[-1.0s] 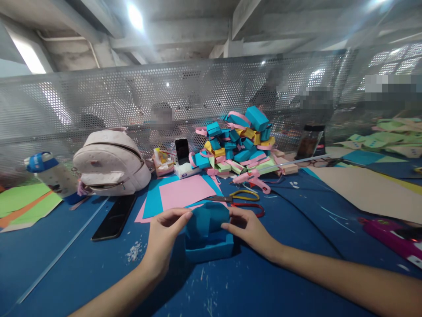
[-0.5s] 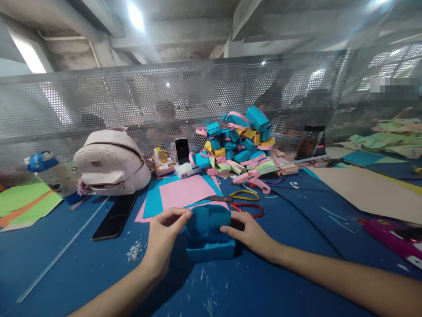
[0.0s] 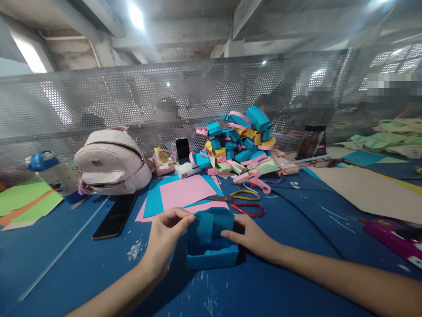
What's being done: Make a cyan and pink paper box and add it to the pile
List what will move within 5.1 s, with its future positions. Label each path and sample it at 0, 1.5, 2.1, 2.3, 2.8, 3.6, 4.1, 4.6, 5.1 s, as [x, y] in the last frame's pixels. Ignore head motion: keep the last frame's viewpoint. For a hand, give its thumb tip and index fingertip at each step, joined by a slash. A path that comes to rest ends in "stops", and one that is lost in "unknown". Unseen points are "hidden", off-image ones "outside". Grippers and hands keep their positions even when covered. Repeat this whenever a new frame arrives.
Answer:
cyan paper box: [212, 240] [211, 249] [210, 247] [211, 247] [211, 250] stops
left hand: [196, 214]/[192, 222] [201, 221]/[199, 228] [195, 211]/[195, 215] [195, 210]/[195, 213] [197, 212]/[196, 217] [200, 215]/[197, 220] [200, 216]/[194, 224] stops
right hand: [219, 233]/[214, 229] [219, 234]/[217, 236] [219, 231]/[219, 238] [219, 229]/[222, 240] [220, 232]/[227, 247] [220, 233]/[222, 245] stops

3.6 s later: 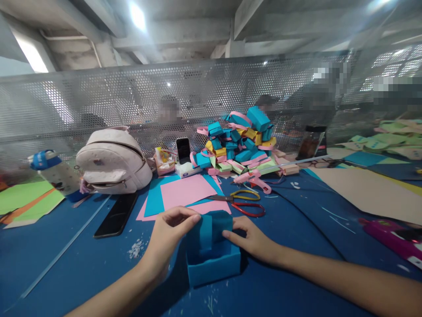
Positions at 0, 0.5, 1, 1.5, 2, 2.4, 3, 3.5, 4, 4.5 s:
left hand: [201, 213]/[198, 218] [201, 214]/[196, 222] [198, 208]/[196, 218] [202, 214]/[196, 220] [200, 213]/[192, 222] [202, 215]/[198, 218] [201, 216]/[195, 222] [200, 220]/[198, 236] [196, 212]/[199, 217] [194, 210]/[194, 219]
right hand: [220, 232]/[223, 244] [220, 234]/[220, 243] [220, 230]/[224, 241] [220, 230]/[222, 241] [220, 230]/[224, 241] [220, 229]/[222, 240] [221, 229]/[219, 239] [221, 228]/[220, 239] [220, 228]/[228, 242] [221, 226]/[232, 241]

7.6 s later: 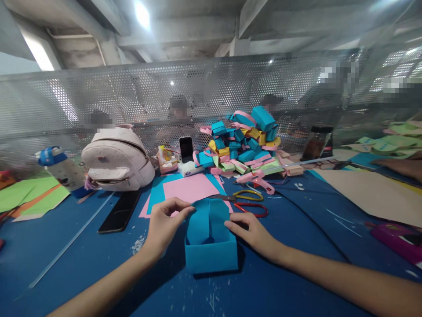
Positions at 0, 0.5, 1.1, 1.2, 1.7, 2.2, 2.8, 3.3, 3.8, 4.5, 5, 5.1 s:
cyan paper box: [211, 239] [208, 238] [209, 235] [210, 229] [213, 222] [207, 216] [192, 219] [213, 223] [209, 235] [213, 224] [209, 222] [209, 221]
left hand: [193, 206]/[191, 209] [191, 203]/[190, 206] [197, 208]/[195, 192] [193, 205]/[194, 190] [231, 270]/[236, 254] [222, 249]/[230, 237] [218, 246]/[227, 238] [222, 260]/[215, 268] [233, 289]/[226, 260] [202, 229]/[203, 232] [200, 223]/[200, 224] [197, 222]/[198, 223]
right hand: [223, 221]/[240, 232] [223, 222]/[238, 235] [222, 224]/[230, 230] [222, 222]/[226, 224] [221, 231]/[224, 228] [222, 223]/[225, 223] [224, 217]/[230, 224] [224, 222]/[221, 198] [222, 225]/[224, 223] [227, 225]/[224, 223] [228, 226]/[214, 225] [231, 222]/[216, 221]

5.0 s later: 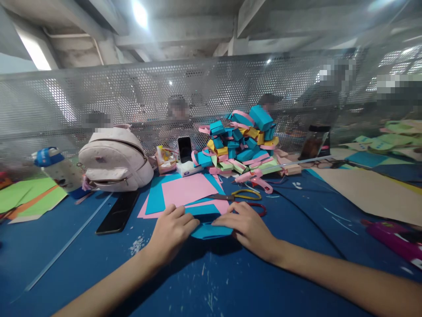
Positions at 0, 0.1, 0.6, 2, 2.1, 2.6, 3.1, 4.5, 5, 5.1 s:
cyan paper box: [207, 222] [207, 221] [209, 221] [211, 215] [211, 216] [210, 217] [209, 216] [206, 204] [205, 208] [205, 204]
left hand: [198, 223]/[198, 224] [195, 222]/[196, 223] [195, 226]/[205, 226] [196, 218]/[189, 215] [194, 217]/[188, 209] [204, 228]/[207, 222] [205, 232]/[205, 221] [199, 222]/[194, 201] [196, 217]/[188, 197] [196, 218]/[188, 195]
right hand: [226, 226]/[212, 226] [229, 222]/[214, 221] [226, 221]/[216, 220] [226, 214]/[229, 210] [227, 214]/[234, 208] [222, 225]/[215, 217] [222, 226]/[216, 216] [226, 220]/[221, 209] [224, 217]/[217, 203] [225, 214]/[220, 200]

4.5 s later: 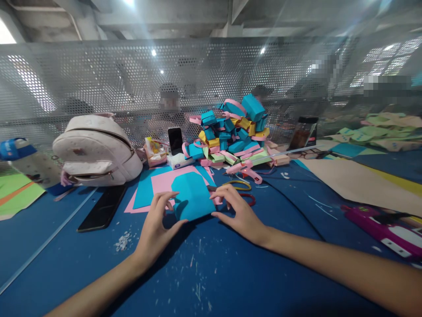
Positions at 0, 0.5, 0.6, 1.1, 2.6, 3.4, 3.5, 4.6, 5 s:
cyan paper box: [194, 197] [194, 201] [193, 197] [198, 214] [198, 212] stops
left hand: [186, 216]/[181, 194] [183, 211]/[176, 191] [184, 212]/[175, 188] [188, 219]/[189, 213] [193, 221]/[201, 213] [196, 220]/[197, 213] [195, 219]/[196, 211] [188, 218]/[190, 210] [187, 219]/[188, 213]
right hand: [214, 212]/[209, 201] [212, 210]/[206, 195] [213, 206]/[209, 192] [212, 218]/[214, 222] [210, 217]/[204, 215] [208, 217]/[204, 210] [209, 217]/[204, 209] [210, 218]/[205, 210] [211, 215]/[207, 213]

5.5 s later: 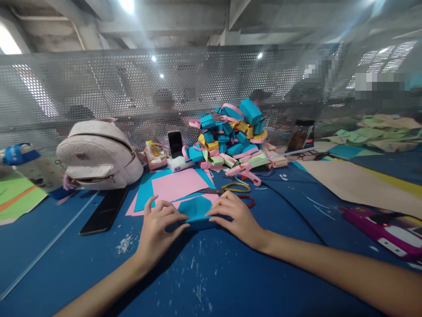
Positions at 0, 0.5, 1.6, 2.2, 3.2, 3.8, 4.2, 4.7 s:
left hand: [188, 222]/[189, 219] [192, 220]/[194, 224] [191, 223]/[190, 230] [188, 223]/[183, 230] [194, 227]/[191, 233] [189, 227]/[187, 234] [185, 222]/[188, 229] [185, 221]/[194, 216]
right hand: [209, 219]/[205, 218] [207, 220]/[206, 221] [208, 217]/[212, 219] [211, 215]/[214, 218] [206, 224]/[208, 226] [210, 218]/[213, 222] [211, 215]/[213, 219] [216, 205]/[209, 197]

